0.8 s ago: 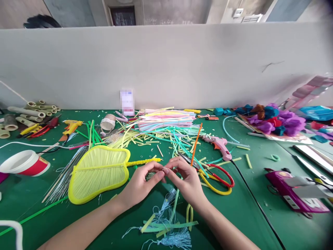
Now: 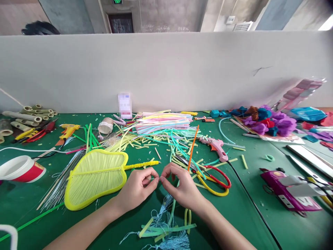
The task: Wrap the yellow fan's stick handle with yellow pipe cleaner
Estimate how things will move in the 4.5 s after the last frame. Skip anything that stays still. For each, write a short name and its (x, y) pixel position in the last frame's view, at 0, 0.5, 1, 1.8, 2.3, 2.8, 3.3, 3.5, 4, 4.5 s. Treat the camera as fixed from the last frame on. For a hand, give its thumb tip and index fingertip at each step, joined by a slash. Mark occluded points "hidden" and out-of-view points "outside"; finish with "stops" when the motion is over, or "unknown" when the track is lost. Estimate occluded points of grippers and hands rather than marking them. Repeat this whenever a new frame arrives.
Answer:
pink hot glue gun: (215, 146) (215, 146) (215, 146) (215, 144) (237, 137) (225, 133) (192, 154) (191, 158) stops
orange pipe cleaner: (193, 148) (193, 148) (193, 148) (193, 148) (206, 143) (166, 164) (146, 186) stops
left hand: (159, 178)/(156, 185) (151, 167)/(152, 170) (151, 169)/(155, 170) (151, 171)/(155, 173) (151, 170)/(154, 172) (149, 168)/(153, 170) (146, 169)/(149, 170) stops
right hand: (162, 177)/(164, 181) (169, 165)/(167, 165) (167, 167)/(165, 164) (216, 146)/(226, 150) (229, 142)/(245, 144) (218, 140)/(224, 138) (185, 161)/(197, 170) (187, 165)/(198, 173) (185, 165)/(196, 175) (186, 165)/(195, 175)

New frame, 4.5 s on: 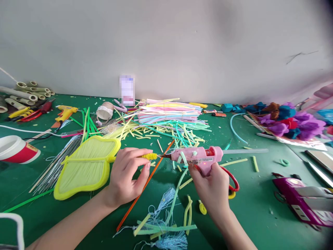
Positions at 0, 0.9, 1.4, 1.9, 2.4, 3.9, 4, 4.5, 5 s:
yellow pipe cleaner fan: (89, 165) (90, 164) (90, 164) (61, 173) hidden hidden hidden hidden hidden
pink hot glue gun: (200, 157) (202, 157) (202, 157) (227, 138) (226, 148) stops
right hand: (193, 164)/(204, 177) (194, 164)/(207, 178) (194, 164)/(206, 178) (213, 143)/(223, 147) (188, 138)/(187, 129) (237, 99)/(201, 63) (233, 99)/(198, 68) (239, 92)/(208, 58) (240, 92)/(205, 64)

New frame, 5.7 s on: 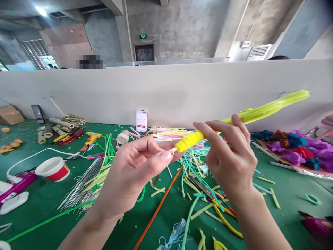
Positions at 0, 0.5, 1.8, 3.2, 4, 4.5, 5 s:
yellow pipe cleaner fan: (259, 112) (259, 112) (258, 114) (273, 85) (272, 85) (275, 85) (277, 83)
small green tassel charm: (158, 178) (159, 179) (168, 171) (167, 176) (165, 179) (168, 183) (168, 191)
left hand: (172, 150)/(164, 165) (173, 148)/(163, 164) (168, 148)/(178, 155) (169, 151)/(176, 158) (170, 153)/(175, 160) (178, 163)/(177, 164) (180, 168)/(175, 173)
right hand: (218, 136)/(195, 124) (219, 136)/(195, 123) (215, 139)/(192, 127) (210, 129)/(194, 126) (211, 131)/(196, 126) (214, 131)/(199, 127) (215, 130)/(198, 129)

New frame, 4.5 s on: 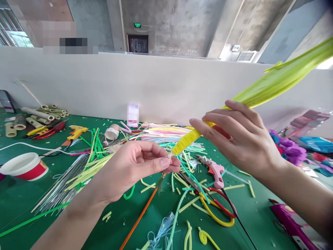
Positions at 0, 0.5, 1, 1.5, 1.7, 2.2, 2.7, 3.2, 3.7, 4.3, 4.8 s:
yellow pipe cleaner fan: (275, 81) (278, 77) (281, 77) (287, 75) (287, 73) (281, 73) (266, 79) (269, 77) (267, 77) (274, 71) (256, 44)
small green tassel charm: (161, 181) (161, 189) (161, 188) (162, 182) (167, 179) (167, 178) (160, 179) (159, 183) (163, 184) (165, 174) (167, 172)
left hand: (172, 160)/(171, 161) (174, 165)/(169, 170) (172, 160)/(162, 165) (155, 141)/(159, 140) (144, 133)/(140, 146) (153, 138)/(152, 143) (162, 145)/(159, 155) (167, 152)/(168, 162) (170, 157)/(169, 161) (154, 138)/(150, 146) (146, 131)/(138, 138)
right hand: (209, 127)/(194, 122) (211, 126)/(193, 125) (212, 124)/(193, 121) (214, 123)/(196, 117) (214, 124)/(195, 119) (213, 124)/(193, 120) (212, 125)/(191, 121) (209, 126)/(190, 124) (211, 127)/(191, 129) (221, 116)/(194, 120) (211, 115)/(193, 126)

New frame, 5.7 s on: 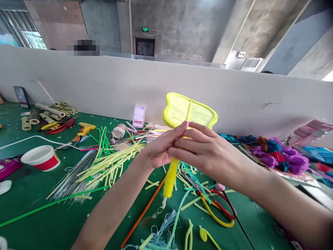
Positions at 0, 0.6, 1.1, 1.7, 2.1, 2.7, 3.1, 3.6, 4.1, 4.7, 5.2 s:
yellow pipe cleaner fan: (188, 117) (166, 115) (176, 117) (174, 121) (169, 113) (109, 85) (115, 87) (114, 91) (116, 96) (128, 105) (117, 101)
small green tassel charm: (151, 218) hidden hidden hidden (143, 217) (164, 190) (164, 183) (167, 184) hidden hidden hidden
left hand: (187, 121)/(200, 132) (182, 128)/(185, 131) (189, 126)/(177, 153) (192, 131)/(179, 152) (186, 124)/(174, 142) (148, 90)/(150, 132) (140, 90)/(150, 131) (138, 88)/(142, 128) (138, 87)/(144, 134) (148, 60)/(148, 133) (146, 82)/(149, 120)
right hand: (179, 153)/(173, 157) (172, 178)/(158, 176) (160, 198)/(153, 205) (157, 195)/(158, 209) (169, 184)/(159, 181) (155, 189)/(158, 180) (161, 182)/(162, 186) (160, 187)/(162, 181) (163, 183)/(164, 188) (164, 187)/(163, 190) (165, 185)/(162, 181)

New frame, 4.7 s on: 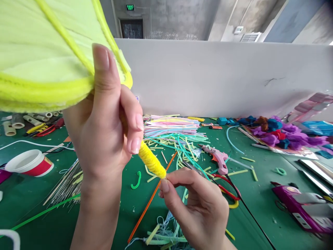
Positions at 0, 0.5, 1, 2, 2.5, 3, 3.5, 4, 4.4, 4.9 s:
small green tassel charm: hidden hidden hidden hidden (160, 196) (157, 199) (150, 186) (151, 191) (150, 188) (146, 198)
right hand: (165, 184)/(165, 189) (166, 180)/(162, 178) (163, 166)/(162, 161) (164, 170)/(163, 167) (160, 180)/(161, 185) (159, 184)/(161, 190) (152, 184)/(154, 170) (181, 169)/(180, 180) (173, 162)/(169, 163) (159, 173)/(157, 183)

